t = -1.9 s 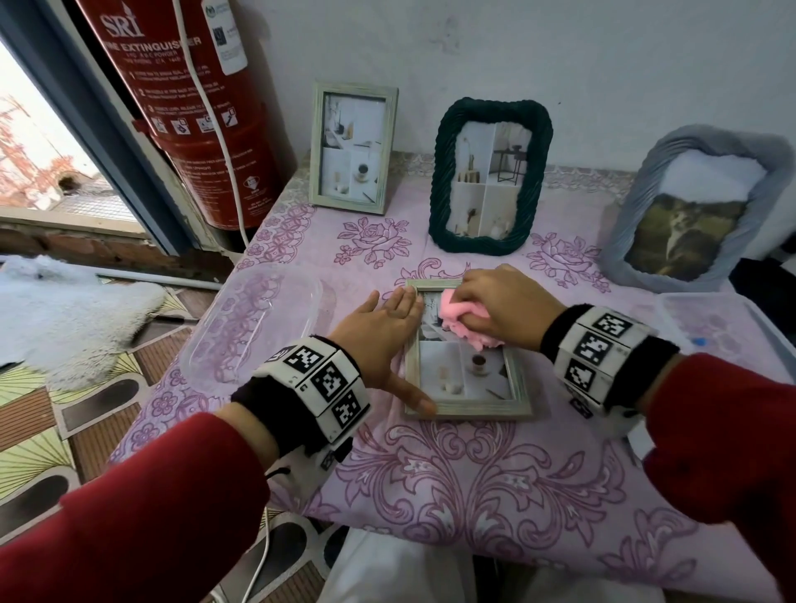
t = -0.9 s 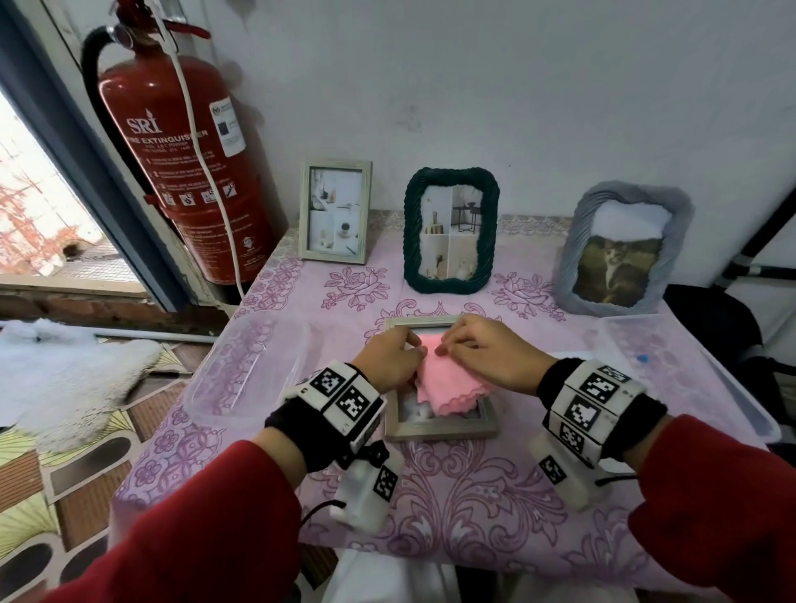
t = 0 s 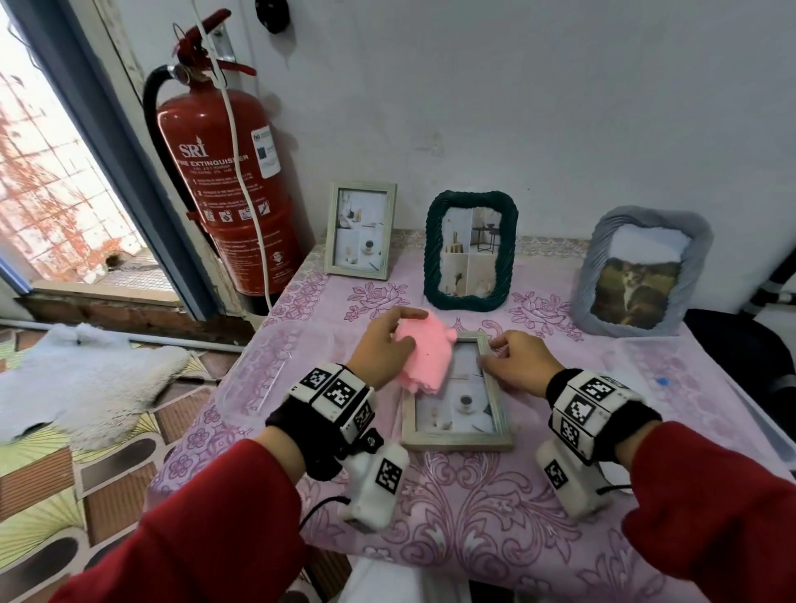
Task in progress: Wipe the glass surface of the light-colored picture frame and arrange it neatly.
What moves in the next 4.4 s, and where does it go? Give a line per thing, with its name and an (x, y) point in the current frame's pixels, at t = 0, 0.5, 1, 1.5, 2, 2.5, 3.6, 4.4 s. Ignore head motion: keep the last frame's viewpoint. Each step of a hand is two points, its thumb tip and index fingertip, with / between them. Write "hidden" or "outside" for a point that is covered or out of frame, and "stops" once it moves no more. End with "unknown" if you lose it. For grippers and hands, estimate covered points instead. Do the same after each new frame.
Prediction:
light wooden picture frame: (455, 392) (455, 392) (454, 386) (464, 327) (531, 237) (599, 100) (595, 189) (570, 213)
pink cloth: (427, 352) (302, 347) (292, 376) (268, 378) stops
left hand: (403, 338)/(422, 319) (294, 344)/(305, 323) (277, 374)/(286, 348) (432, 302)/(410, 275) (493, 202)/(484, 172) (554, 86)/(545, 52) (571, 164)/(582, 149) (542, 178)/(552, 176)
right hand: (477, 357)/(489, 354) (474, 361)/(487, 355) (478, 364)/(480, 361) (491, 297)/(499, 278) (567, 207)/(583, 186) (648, 36)/(645, 54) (631, 161)/(639, 166) (601, 183)/(602, 189)

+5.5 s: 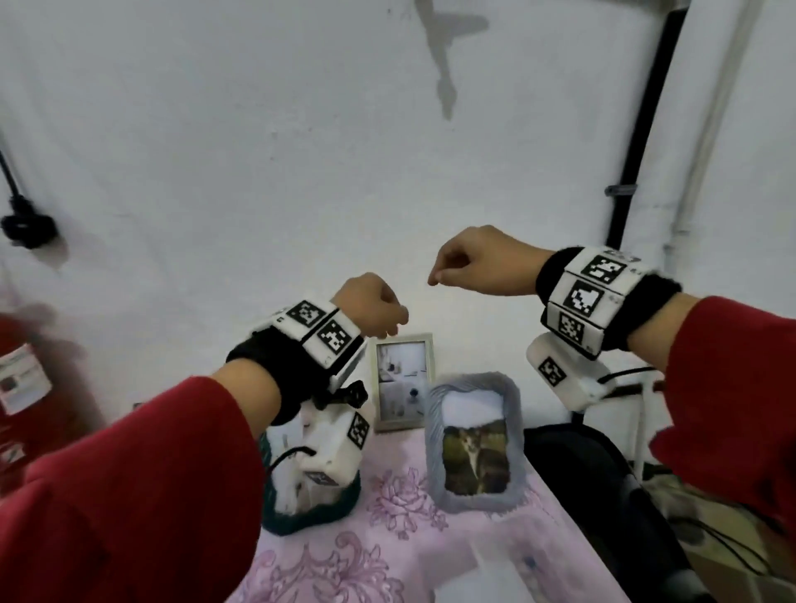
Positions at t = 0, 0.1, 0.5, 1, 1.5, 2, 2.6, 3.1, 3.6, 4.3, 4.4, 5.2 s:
stack of white paper sheets: (483, 586) (483, 586) (483, 586) (483, 586) (483, 586) outside outside (441, 567) (449, 475) (569, 534) (561, 538) (563, 521)
left hand: (404, 315)/(401, 325) (416, 361)/(413, 374) (429, 591)/(429, 602) outside outside/(462, 598) outside/(458, 583) outside/(458, 582) outside/(388, 527) (402, 537)/(378, 455) outside/(490, 529) outside/(494, 536) outside/(495, 544)
right hand: (435, 273)/(430, 281) (438, 318)/(432, 326) (456, 569)/(462, 517) (489, 589)/(475, 513) (489, 589)/(476, 514) (489, 583)/(478, 512) (492, 581)/(480, 510) (486, 587)/(471, 517) (480, 495)/(465, 489) (597, 569)/(586, 548) (586, 572)/(588, 560) (593, 553)/(617, 527)

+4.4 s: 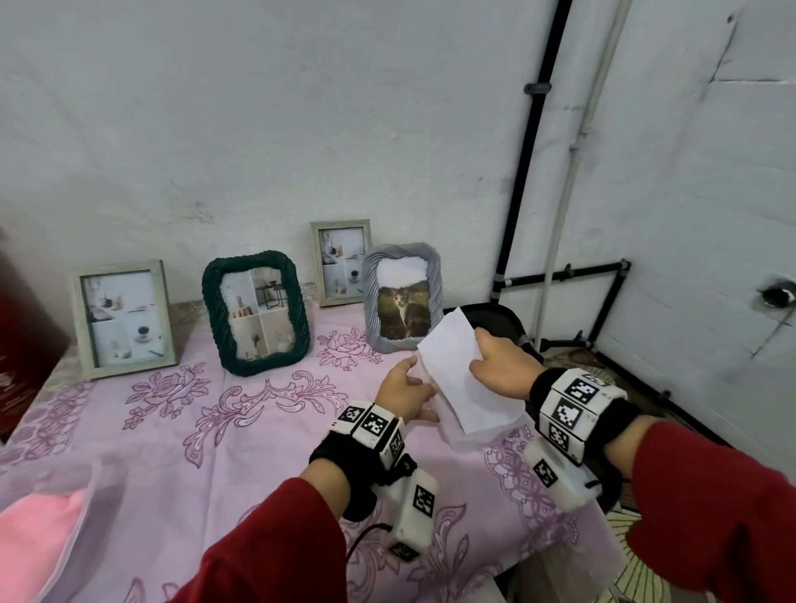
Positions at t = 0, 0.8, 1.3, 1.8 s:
right hand: (474, 360)/(477, 355) (480, 350)/(499, 334) (495, 348)/(505, 346) (511, 332)/(510, 341)

